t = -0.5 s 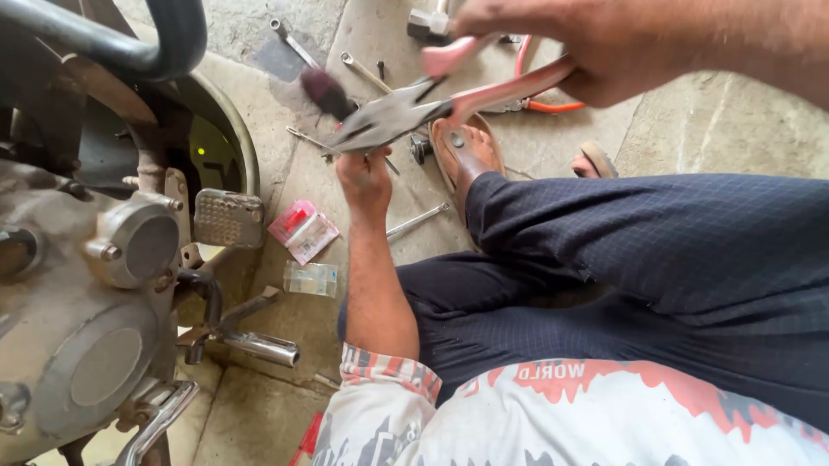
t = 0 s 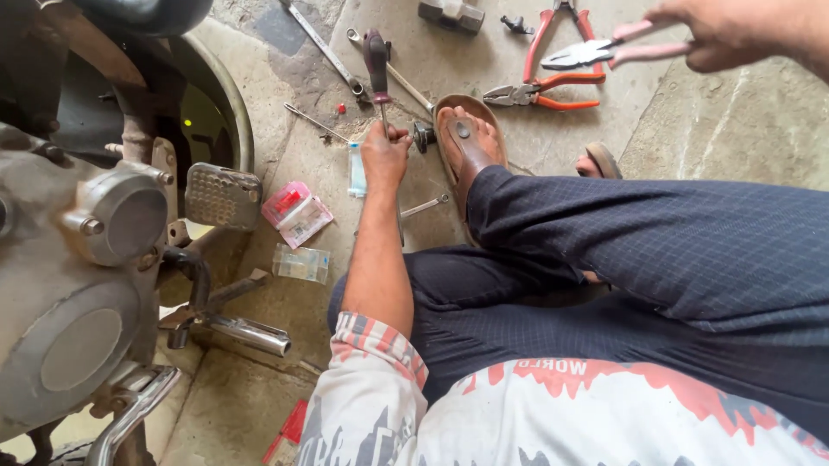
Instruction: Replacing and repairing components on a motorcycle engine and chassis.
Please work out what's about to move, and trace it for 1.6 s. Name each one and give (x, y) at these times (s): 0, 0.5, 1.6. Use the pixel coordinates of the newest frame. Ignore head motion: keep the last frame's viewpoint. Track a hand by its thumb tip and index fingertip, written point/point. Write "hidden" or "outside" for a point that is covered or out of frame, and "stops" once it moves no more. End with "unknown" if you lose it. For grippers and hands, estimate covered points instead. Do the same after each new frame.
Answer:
pink-handled pliers: (609, 49) (631, 57) (670, 111)
screwdriver with dark maroon handle: (381, 98) (396, 101) (410, 107)
left hand: (408, 137)/(394, 134) (416, 139)/(404, 141) (395, 141)/(389, 115)
right hand: (697, 52)/(656, 23) (716, 64)/(668, 25) (743, 112)/(706, 92)

